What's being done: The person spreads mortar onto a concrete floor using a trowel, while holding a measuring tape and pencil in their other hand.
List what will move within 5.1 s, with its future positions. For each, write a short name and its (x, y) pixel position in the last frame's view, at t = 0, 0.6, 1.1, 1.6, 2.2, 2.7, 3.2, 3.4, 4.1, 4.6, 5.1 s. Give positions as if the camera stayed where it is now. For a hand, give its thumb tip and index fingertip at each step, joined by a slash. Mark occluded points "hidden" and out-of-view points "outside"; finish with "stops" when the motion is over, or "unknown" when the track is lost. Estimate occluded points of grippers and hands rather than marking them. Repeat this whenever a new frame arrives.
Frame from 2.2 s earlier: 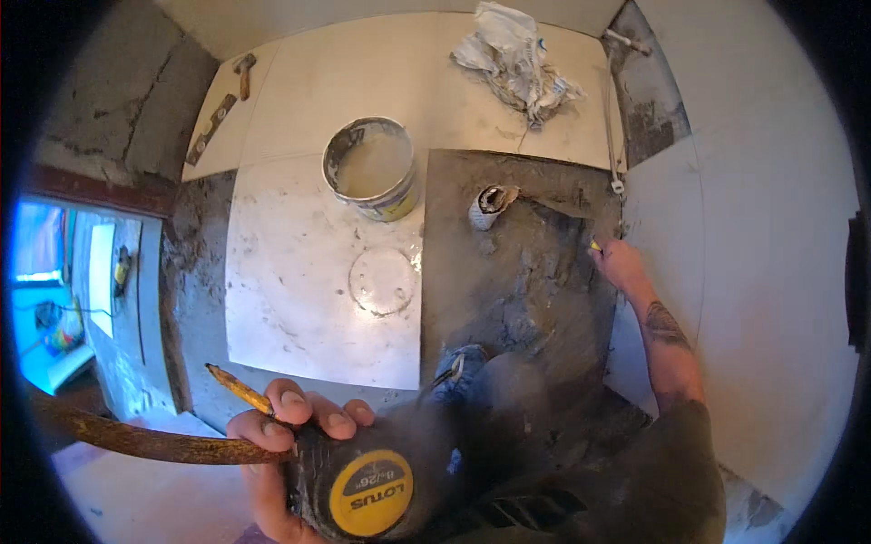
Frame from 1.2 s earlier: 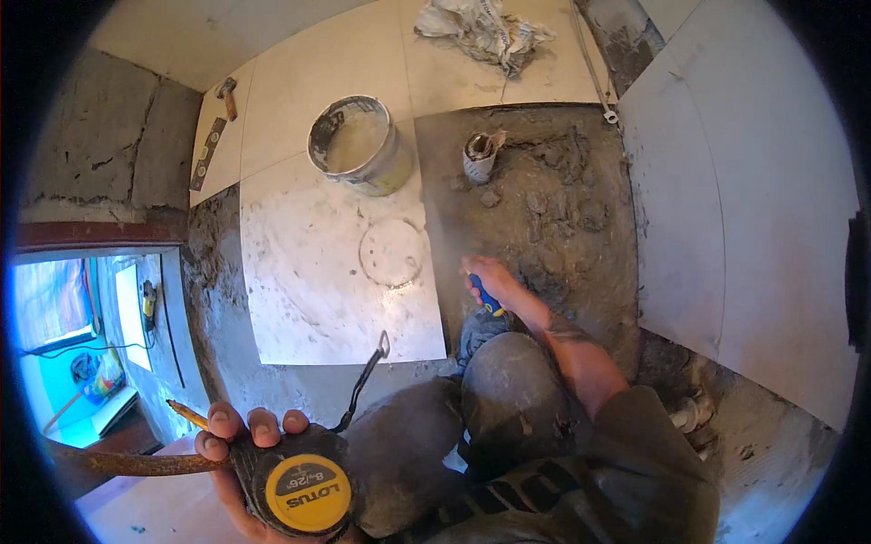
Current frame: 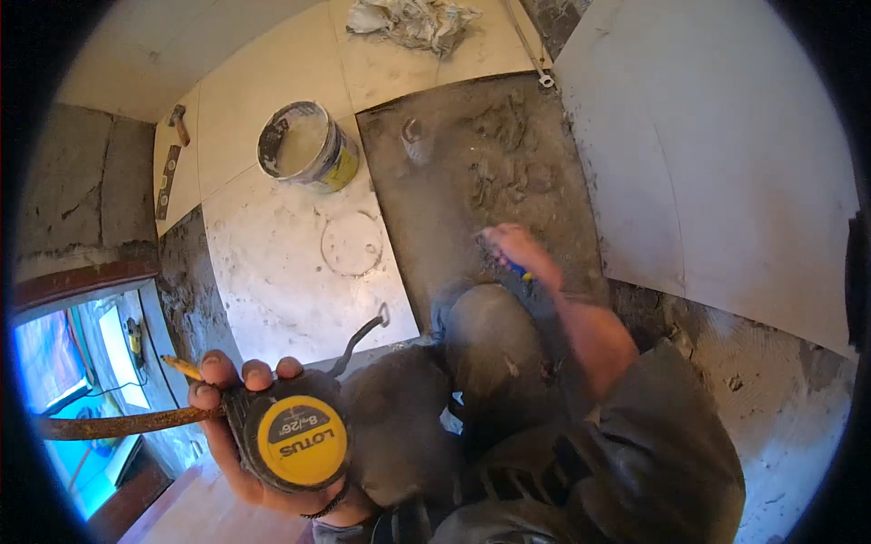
trowel with blue and yellow handle: (490, 245) (541, 250) (456, 225) (441, 245) (512, 226) (463, 114) (418, 86) (415, 84) (396, 90) (390, 93) (392, 84)
black and yellow tape measure: (293, 435) (279, 441) (273, 388) (273, 424) (267, 399) (249, 321) (218, 290) (214, 275) (223, 289) (218, 275) (213, 285)
yellow pencil: (184, 369) (180, 390) (176, 328) (177, 370) (175, 348) (170, 275) (171, 266) (171, 257) (174, 280) (169, 266) (163, 269)
left hand: (203, 419)/(212, 393) (196, 432)/(198, 405) (183, 378)/(191, 342) (193, 416)/(196, 384) (189, 392)/(195, 355) (174, 318)/(187, 285) (174, 299)/(183, 281) (174, 287)/(184, 268) (181, 303)/(185, 292) (171, 293)/(184, 286) (163, 305)/(175, 293)
right hand: (490, 227)/(495, 240) (546, 239)/(556, 249) (446, 209)/(454, 221) (420, 224)/(422, 224) (512, 222)/(518, 235) (479, 95)/(496, 96) (431, 75)/(442, 62) (431, 88)/(442, 83) (418, 101)/(421, 97) (414, 104)/(415, 99) (426, 94)/(426, 88)

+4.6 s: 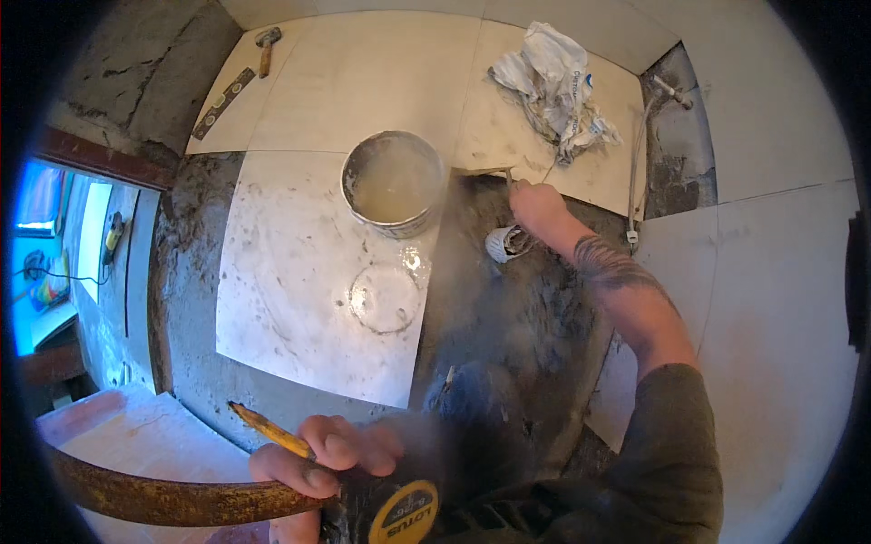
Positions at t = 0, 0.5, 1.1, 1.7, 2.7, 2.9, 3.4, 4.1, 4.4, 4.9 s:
trowel with blue and yellow handle: (504, 177) (515, 174) (512, 198) (503, 172) (473, 318) (506, 319) (540, 360) (503, 189) (495, 180) (521, 199)
black and yellow tape measure: (395, 510) (393, 523) (384, 520) (398, 519) outside outside outside outside outside (389, 516)
yellow pencil: (272, 430) (266, 440) (260, 430) (268, 431) outside outside outside (274, 510) (254, 482) (261, 436)
left hand: (297, 492)/(313, 483) (289, 509)/(307, 497) (278, 487)/(304, 483) (292, 491)/(314, 486) outside outside outside (286, 543)/outside (265, 522)/(304, 528) (278, 503)/(302, 491)
right hand: (520, 204)/(523, 198) (540, 206)/(542, 199) (537, 223)/(540, 222) (518, 202)/(520, 196) (485, 332)/(485, 324) (515, 339)/(517, 326) (542, 387)/(544, 369) (521, 216)/(524, 210) (511, 204)/(512, 200) (550, 233)/(546, 220)

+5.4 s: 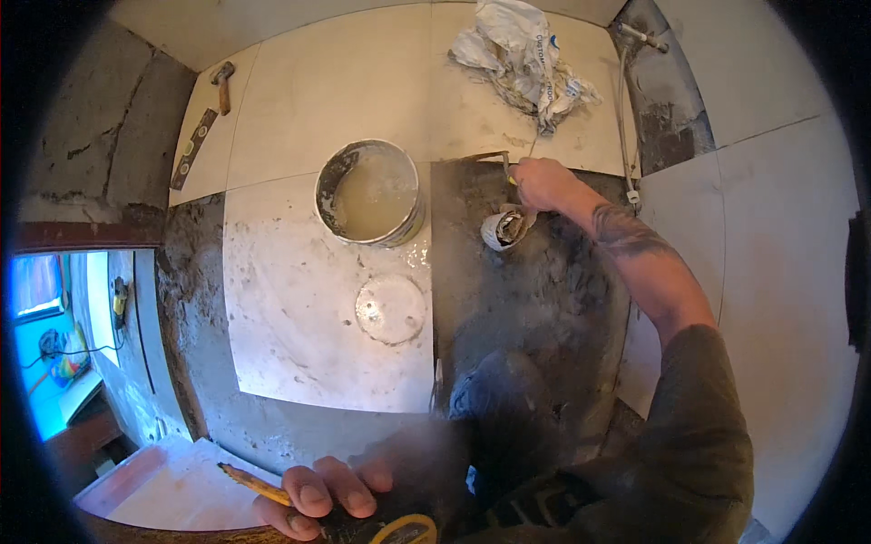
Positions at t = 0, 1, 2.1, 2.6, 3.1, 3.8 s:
trowel with blue and yellow handle: (501, 166) (549, 197) (518, 181) (514, 181) (534, 176) (595, 216)
black and yellow tape measure: (395, 532) (387, 526) outside outside outside outside
yellow pencil: (257, 486) (253, 460) (245, 485) (248, 499) (235, 478) (220, 495)
left hand: outside/(291, 529) (278, 512)/(300, 511) (280, 543)/(291, 528) (279, 543)/(298, 542) (254, 522)/(281, 526) (245, 524)/(267, 528)
right hand: (528, 188)/(524, 177) (584, 212)/(569, 196) (547, 191)/(539, 178) (543, 190)/(540, 183) (562, 194)/(565, 192) (605, 232)/(608, 225)

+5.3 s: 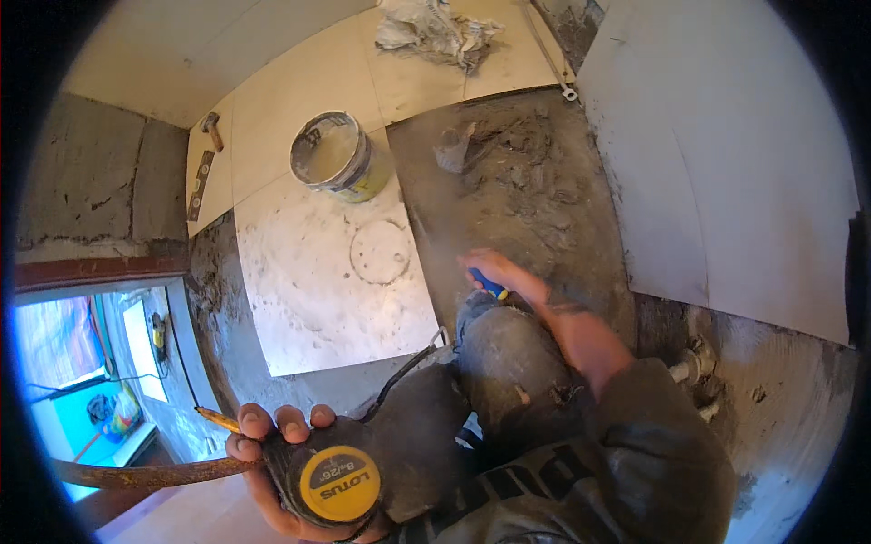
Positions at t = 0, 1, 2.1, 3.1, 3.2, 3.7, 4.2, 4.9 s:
trowel with blue and yellow handle: (475, 272) (577, 260) (589, 276) (569, 224) (569, 214) (547, 190) stops
black and yellow tape measure: (331, 479) (313, 462) (306, 418) (272, 310) (271, 311) hidden hidden hidden
yellow pencil: (218, 419) (205, 405) (209, 373) (219, 208) (202, 222) hidden hidden hidden
flexible metal hose: (544, 45) (544, 45) (544, 45) (544, 45) (544, 45) (540, 37) (532, 34) outside
left hand: (237, 460)/(248, 442) (226, 450)/(235, 406) (217, 409)/(228, 368) (210, 247)/(222, 238) (202, 258)/(210, 253) (198, 253)/(207, 222) (201, 212)/(213, 183) (206, 217)/(220, 187)
right hand: (460, 252)/(465, 263) (576, 254)/(586, 265) (582, 270)/(587, 265) (553, 229)/(548, 238) (559, 214)/(560, 227) (547, 90)/(562, 90) (485, 65)/(495, 65) outside

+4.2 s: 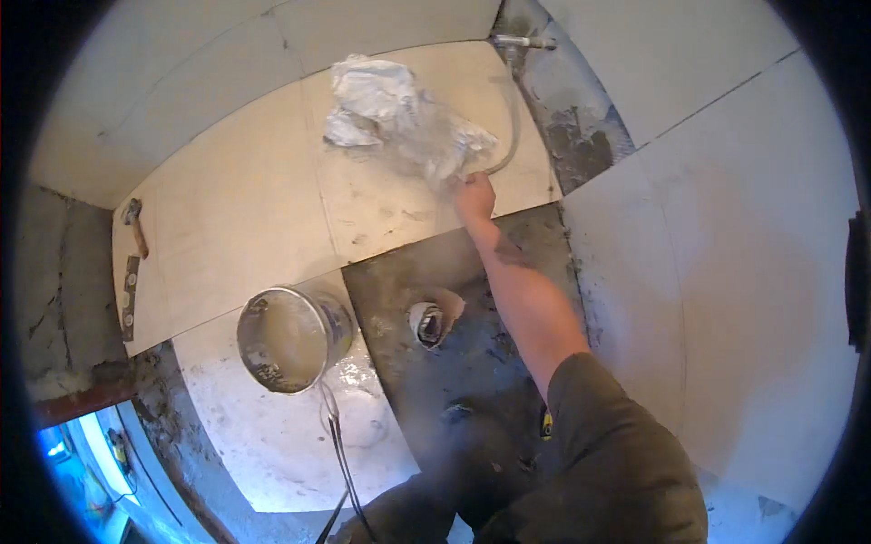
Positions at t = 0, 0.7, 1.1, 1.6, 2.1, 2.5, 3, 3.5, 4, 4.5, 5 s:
trowel with blue and yellow handle: (546, 419) (546, 419) (546, 419) (546, 419) (546, 419) (546, 419) (564, 394) (604, 415) (534, 370) (474, 312) (609, 511)
flexible metal hose: (514, 129) (506, 74) (504, 107) (499, 89) (477, 99) (484, 105) stops
right hand: (459, 178)/(470, 175) (482, 81)/(485, 83) (391, 72)/(396, 65) (523, 31)/(542, 26) (337, 110)/(339, 74) (549, 383)/(570, 368) (546, 395)/(551, 402) (596, 425)/(607, 414) (545, 383)/(550, 376) (475, 315)/(470, 309) outside

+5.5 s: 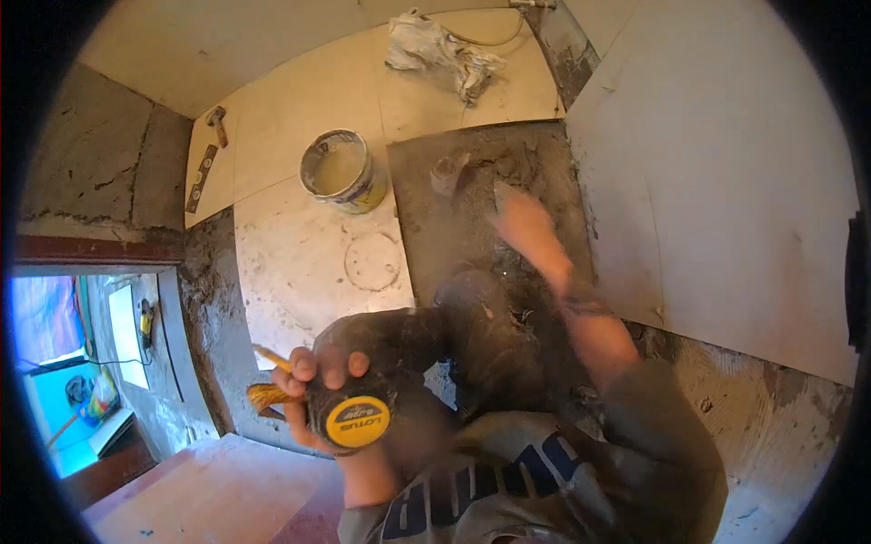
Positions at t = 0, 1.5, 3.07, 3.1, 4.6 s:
trowel with blue and yellow handle: (502, 197) (502, 197) (502, 197) (502, 197) (569, 205)
black and yellow tape measure: (352, 415) (396, 491) (334, 501) (328, 498) (349, 228)
left hand: (291, 401)/(293, 394) (365, 471)/(380, 460) (303, 511)/(260, 460) (289, 511)/(246, 461) (323, 359)/(281, 301)
right hand: (488, 208)/(504, 197) (374, 417)/(349, 366) (373, 419)/(366, 398) (373, 415)/(366, 392) (562, 226)/(573, 223)

